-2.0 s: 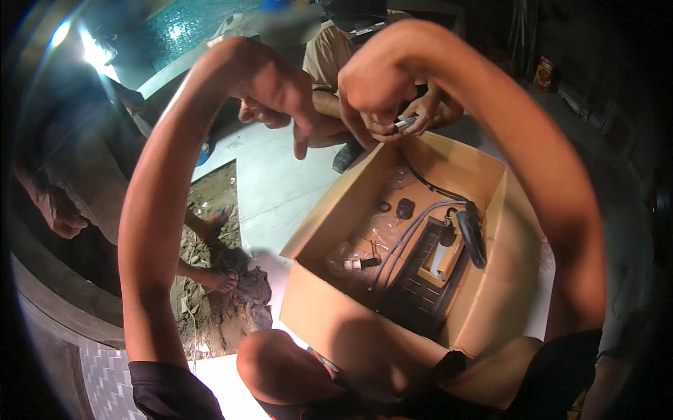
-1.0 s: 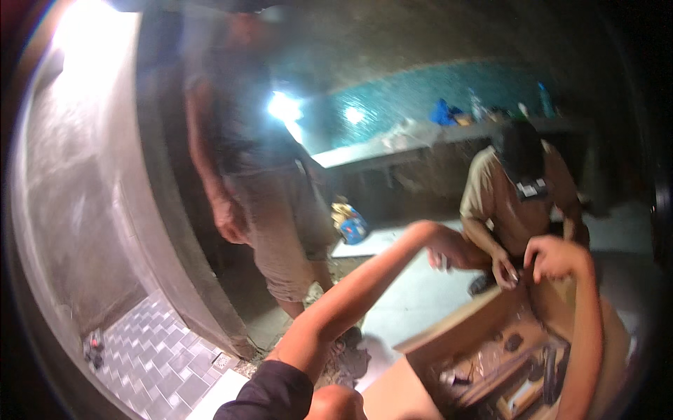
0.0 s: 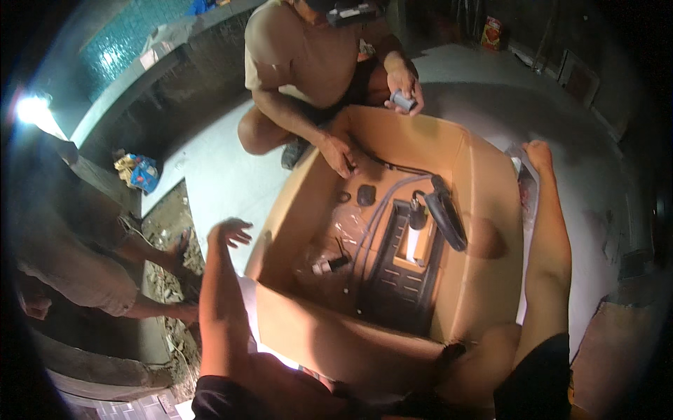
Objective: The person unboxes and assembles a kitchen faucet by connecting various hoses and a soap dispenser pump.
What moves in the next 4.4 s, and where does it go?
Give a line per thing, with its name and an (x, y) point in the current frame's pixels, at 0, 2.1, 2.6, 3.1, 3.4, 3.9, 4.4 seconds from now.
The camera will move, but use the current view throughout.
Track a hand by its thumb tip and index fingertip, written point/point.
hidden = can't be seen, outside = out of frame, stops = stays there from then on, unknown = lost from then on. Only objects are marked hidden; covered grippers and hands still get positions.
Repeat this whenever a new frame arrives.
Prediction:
left hand: (251, 224)/(249, 229) (207, 219)/(205, 221) (236, 228)/(240, 229) (302, 211)/(288, 202) (267, 182)/(269, 185) (237, 116)/(262, 97) (258, 91)/(288, 82)
right hand: (526, 148)/(529, 151) (315, 174)/(311, 163) (351, 125)/(359, 121) (498, 82)/(504, 81) (405, 61)/(393, 58) (271, 73)/(241, 64) (254, 63)/(289, 57)

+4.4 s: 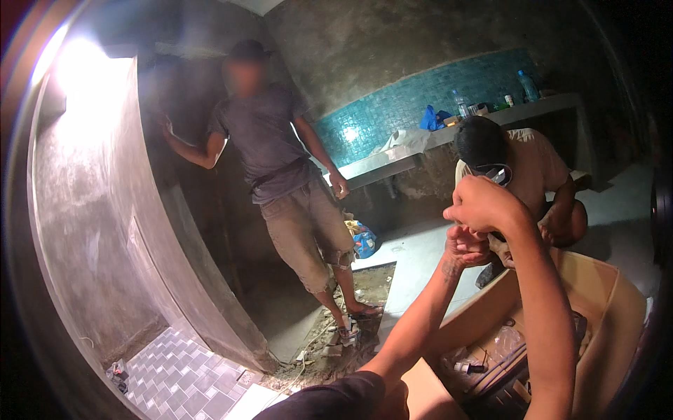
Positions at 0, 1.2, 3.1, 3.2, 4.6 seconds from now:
white plastic soap bottle: (535, 374) (535, 374) (535, 374) (535, 374) (478, 316)
small narrow cardboard box: (535, 377) (535, 377) (535, 377) (536, 375) (480, 365)
left hand: (457, 227)/(471, 225) (446, 317)/(442, 320) (520, 369)/(522, 367) (526, 370)/(527, 369) (483, 334)/(474, 314)
right hand: (452, 217)/(467, 216) (595, 280)/(604, 268) (613, 283)/(616, 288) (615, 285)/(619, 290) (618, 288)/(619, 292)

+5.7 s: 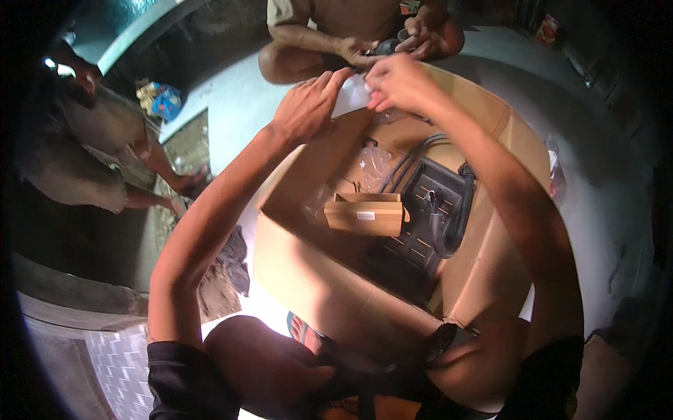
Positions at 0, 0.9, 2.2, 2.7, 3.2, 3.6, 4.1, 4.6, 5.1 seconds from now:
white plastic soap bottle: (346, 98) (315, 171) (228, 256) (272, 219) (277, 218) (278, 218) (321, 160) (289, 193) (339, 198)
black and white soap pump head: hidden hidden (341, 209) (366, 152) (371, 147) (382, 137) (414, 123) (414, 108) (425, 107)
thin translucent dip tube: hidden (309, 99) (195, 199) (316, 170) (331, 169) (334, 149) (341, 85) (380, 144) (336, 120)
left hand: (331, 113)/(347, 74) (308, 110)/(326, 118) (201, 228)/(214, 226) (295, 188)/(297, 196) (310, 182)/(306, 194) (318, 165)/(317, 177) (341, 107)/(346, 117) (366, 171)/(359, 168) (332, 122)/(361, 116)
right hand: (366, 81)/(365, 88) (300, 79)/(304, 79) (351, 213)/(343, 202) (380, 161)/(365, 143) (391, 152)/(371, 136) (401, 147)/(385, 129) (399, 142)/(401, 121) (378, 121)/(382, 125) (387, 108)/(383, 104)

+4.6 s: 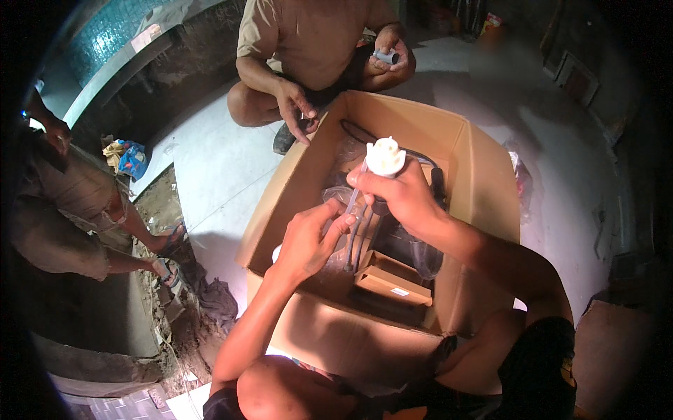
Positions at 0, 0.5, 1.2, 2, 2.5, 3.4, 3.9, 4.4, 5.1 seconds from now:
white plastic soap bottle: (280, 254) (336, 253) (87, 78) hidden hidden hidden hidden hidden hidden
black and white soap pump head: (386, 160) (398, 157) (280, 36) hidden hidden hidden hidden hidden hidden
thin translucent dip tube: (355, 192) (314, 179) (89, 53) hidden hidden hidden hidden hidden hidden
left hand: (347, 221)/(339, 218) (313, 183)/(336, 171) (89, 43)/(88, 48) unknown
right hand: (355, 177)/(358, 178) (361, 162)/(356, 158) (195, 89)/(198, 41) unknown

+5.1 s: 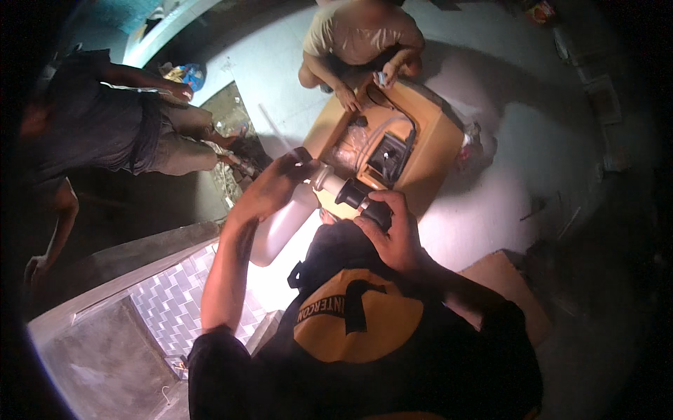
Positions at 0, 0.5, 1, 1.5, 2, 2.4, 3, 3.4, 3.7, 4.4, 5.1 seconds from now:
white plastic soap bottle: (282, 226) (313, 251) (320, 264) (318, 269) (318, 259) (305, 259) (299, 251) (296, 254) (298, 251) (307, 252) (405, 204)
black and white soap pump head: (350, 193) (353, 191) (341, 211) (338, 222) (332, 205) (328, 204) (306, 200) (304, 201) (309, 194) (341, 174) (347, 79)
thin translucent dip tube: (280, 131) (251, 194) (235, 226) (233, 231) (233, 180) (213, 164) (206, 150) (185, 155) (185, 141) (261, 231) (305, 171)
left hand: (315, 166)/(319, 167) (307, 190)/(317, 177) (306, 217)/(304, 185) (324, 228)/(314, 198) (313, 225)/(297, 183) (296, 222)/(287, 180) (292, 207)/(293, 183) (291, 215)/(288, 176) (301, 212)/(295, 176) (313, 215)/(304, 169) (335, 122)/(378, 118)
right hand: (359, 224)/(372, 195) (367, 200)/(367, 175) (363, 227)/(369, 192) (356, 233)/(365, 204) (356, 207)/(354, 189) (363, 224)/(362, 193) (328, 228)/(338, 201) (329, 232)/(342, 208) (333, 226)/(340, 202) (371, 182)/(362, 151) (316, 8)/outside

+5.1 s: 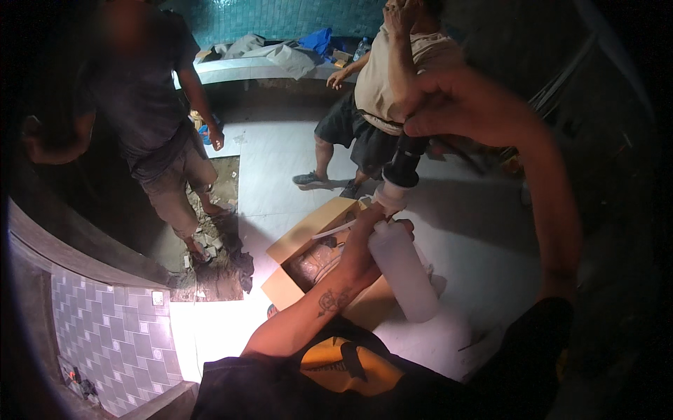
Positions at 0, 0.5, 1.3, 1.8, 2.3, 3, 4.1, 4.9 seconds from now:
white plastic soap bottle: (403, 271) (401, 254) (394, 271) (345, 274) (317, 262) (292, 244) (326, 329) hidden
black and white soap pump head: (401, 172) (398, 157) (412, 168) (380, 105) (312, 107) (289, 117) (327, 283) (332, 269)
left hand: (373, 201)/(397, 209) (363, 189)/(388, 191) (385, 190)/(405, 187) (339, 150)/(373, 164) (295, 160)/(313, 166) (282, 159)/(281, 162) (320, 295)/(331, 299) (228, 317)/(212, 313)
right hand: (417, 128)/(416, 122) (428, 133)/(418, 112) (434, 130)/(407, 111) (360, 149)/(406, 29) (285, 135)/(311, 45) (273, 139)/(293, 64) (318, 287)/(332, 262) (328, 264)/(327, 264)

